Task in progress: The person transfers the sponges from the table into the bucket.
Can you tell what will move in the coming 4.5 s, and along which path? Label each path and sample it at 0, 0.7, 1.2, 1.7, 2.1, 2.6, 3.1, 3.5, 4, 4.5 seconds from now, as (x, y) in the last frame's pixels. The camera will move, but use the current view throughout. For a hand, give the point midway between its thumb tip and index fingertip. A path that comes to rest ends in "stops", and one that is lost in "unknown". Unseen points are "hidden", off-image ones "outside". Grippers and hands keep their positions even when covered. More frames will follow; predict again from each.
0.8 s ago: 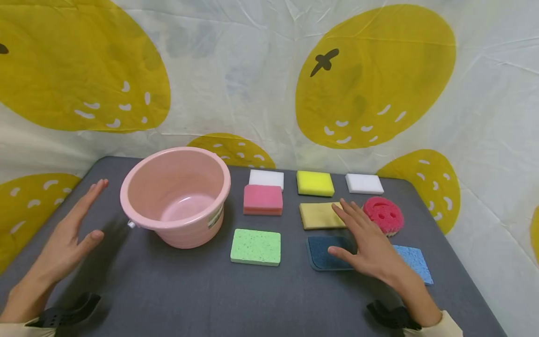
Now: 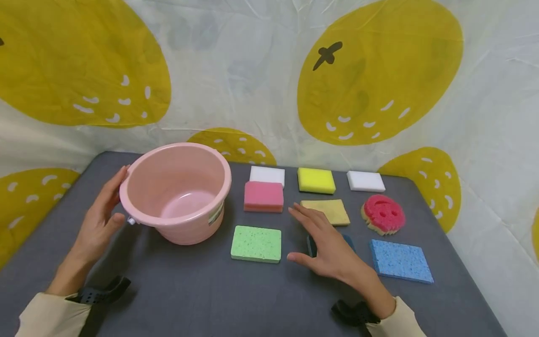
light green sponge: (256, 244) (256, 244) (255, 243) (253, 244) (253, 244) (254, 237) (262, 216) (266, 203) (249, 187) (223, 177)
right hand: (294, 235) (265, 242) (264, 245) (269, 246) (268, 247) (270, 241) (280, 222) (282, 209) (267, 192) (243, 181)

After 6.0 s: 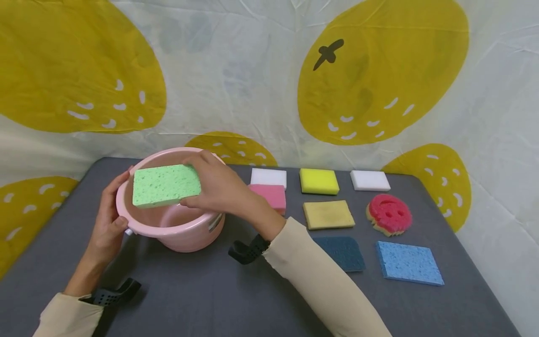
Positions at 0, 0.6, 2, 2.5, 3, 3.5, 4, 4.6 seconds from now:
light green sponge: (167, 185) (165, 190) (183, 213) (190, 212) stops
right hand: (187, 183) (185, 187) (184, 197) (191, 184) (214, 178) (244, 181) (270, 191) (274, 197)

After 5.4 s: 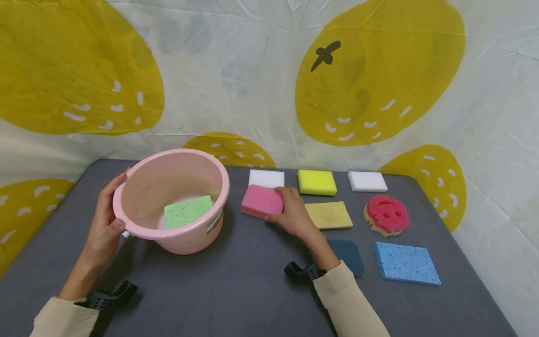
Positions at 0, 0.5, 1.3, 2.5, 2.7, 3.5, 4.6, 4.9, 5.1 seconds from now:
pink and orange sponge: (262, 202) (263, 202) (261, 202) (261, 173) (259, 167) (223, 150) (173, 176) (167, 185) (168, 197)
right hand: (275, 204) (278, 205) (277, 205) (279, 176) (278, 171) (245, 154) (196, 172) (189, 179) (187, 187)

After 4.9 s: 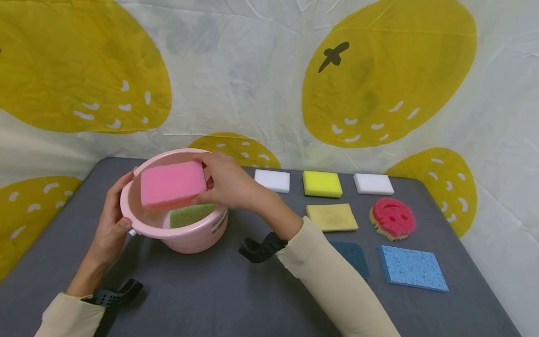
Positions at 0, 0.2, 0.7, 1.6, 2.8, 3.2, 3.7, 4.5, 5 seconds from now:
pink and orange sponge: (174, 185) (174, 197) (175, 204) (185, 213) (183, 218) stops
right hand: (195, 179) (193, 188) (193, 193) (192, 202) (188, 209) (200, 198) (239, 189) (306, 212) (333, 233)

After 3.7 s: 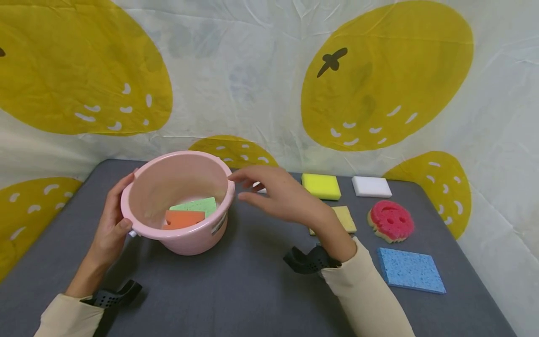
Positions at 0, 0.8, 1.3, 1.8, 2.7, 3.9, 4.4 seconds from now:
dark blue scouring sponge: (346, 263) (346, 263) (346, 263) (346, 263) (338, 268) (336, 267) (334, 255)
right hand: (238, 191) (304, 214) (331, 235) (347, 255) (352, 263) (353, 262) (351, 250)

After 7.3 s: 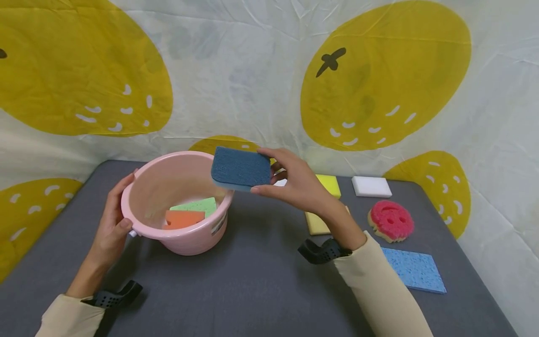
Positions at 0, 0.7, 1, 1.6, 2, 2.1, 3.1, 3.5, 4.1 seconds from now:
dark blue scouring sponge: (241, 169) (200, 172) (190, 173) (185, 177) (185, 182) (187, 188) (196, 203) (196, 203) (190, 205)
right hand: (261, 171) (220, 172) (208, 175) (202, 177) (200, 181) (200, 183) (207, 183) (203, 190) (206, 203)

